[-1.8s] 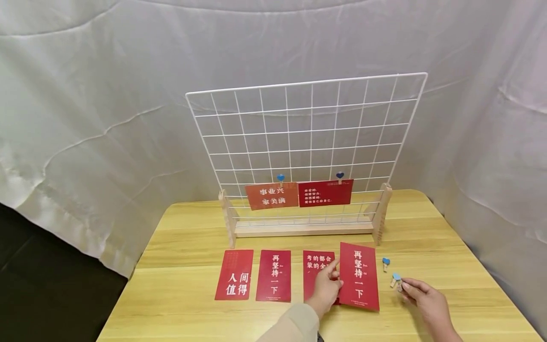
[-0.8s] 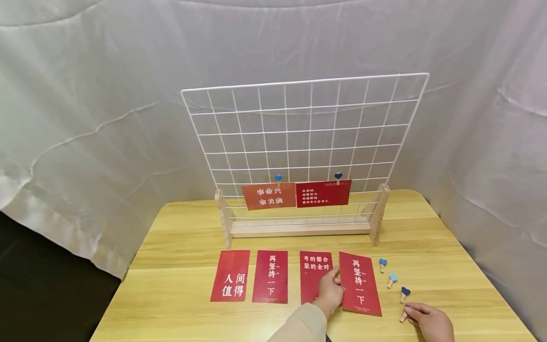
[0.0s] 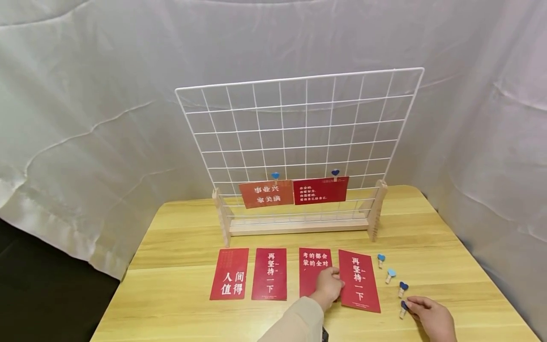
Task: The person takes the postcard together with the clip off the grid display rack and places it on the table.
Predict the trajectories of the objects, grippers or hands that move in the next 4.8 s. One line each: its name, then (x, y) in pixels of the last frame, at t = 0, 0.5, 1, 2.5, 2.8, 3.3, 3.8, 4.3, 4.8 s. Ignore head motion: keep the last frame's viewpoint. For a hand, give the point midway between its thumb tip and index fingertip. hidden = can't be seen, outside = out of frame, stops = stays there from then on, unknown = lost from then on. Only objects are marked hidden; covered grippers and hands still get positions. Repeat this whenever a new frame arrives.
red postcard with vertical text 再坚持一下: (359, 280) (351, 288) stops
left hand: (344, 275) (341, 269) (329, 259) (268, 223) (256, 217) (247, 208) (247, 201) stops
right hand: (406, 301) (409, 292) (390, 273) (316, 209) (304, 198) (287, 184) (277, 176) stops

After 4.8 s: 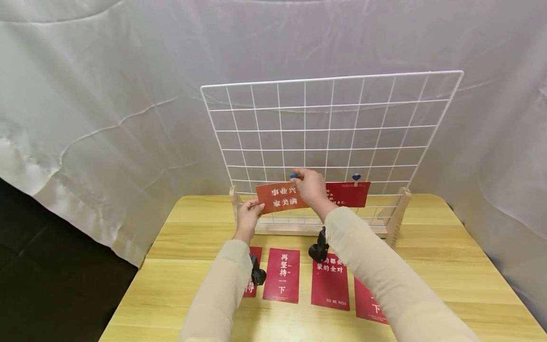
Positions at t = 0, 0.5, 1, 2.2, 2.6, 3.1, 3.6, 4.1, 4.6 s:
orange-red postcard with text 事业兴 家美满: (283, 197) (281, 197) (281, 200) (280, 209) (281, 219) (280, 231) (277, 247) (274, 261) (272, 281)
bright blue heart clip: (293, 178) (293, 179) (294, 181) (300, 184) (309, 193) (320, 207) (329, 225) (345, 242) (357, 261)
left hand: (264, 203) (260, 196) (259, 193) (257, 204) (258, 213) (257, 225) (253, 241) (250, 256) (248, 273)
right hand: (293, 173) (293, 175) (294, 179) (300, 181) (311, 190) (323, 204) (334, 221) (350, 239) (366, 255)

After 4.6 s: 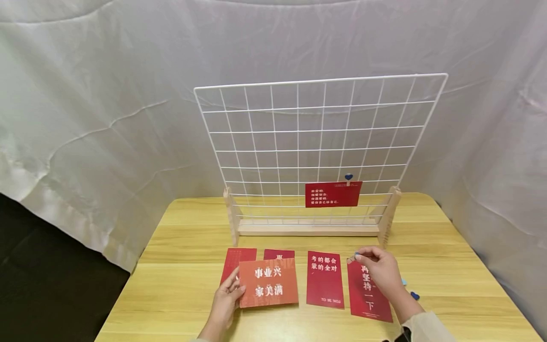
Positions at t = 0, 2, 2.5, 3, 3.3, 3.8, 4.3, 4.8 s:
orange-red postcard with text 事业兴 家美满: (268, 282) (268, 334) (267, 335) (267, 336) (269, 335) (277, 341) stops
bright blue heart clip: (351, 259) hidden hidden hidden (405, 330) stops
left hand: (244, 276) (241, 320) (242, 319) (242, 316) (239, 313) (243, 296) (264, 275) (274, 251)

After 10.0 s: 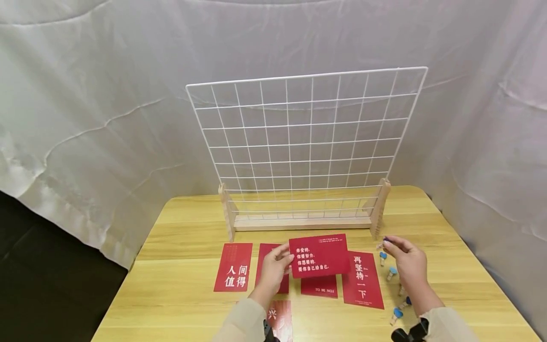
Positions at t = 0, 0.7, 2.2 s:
dark red postcard with four lines of small text: (319, 256) (328, 291) (338, 325)
dark blue heart clip: (382, 243) (396, 277) (416, 319)
left hand: (293, 248) (299, 277) (312, 308)
right hand: (388, 240) (401, 272) (414, 310)

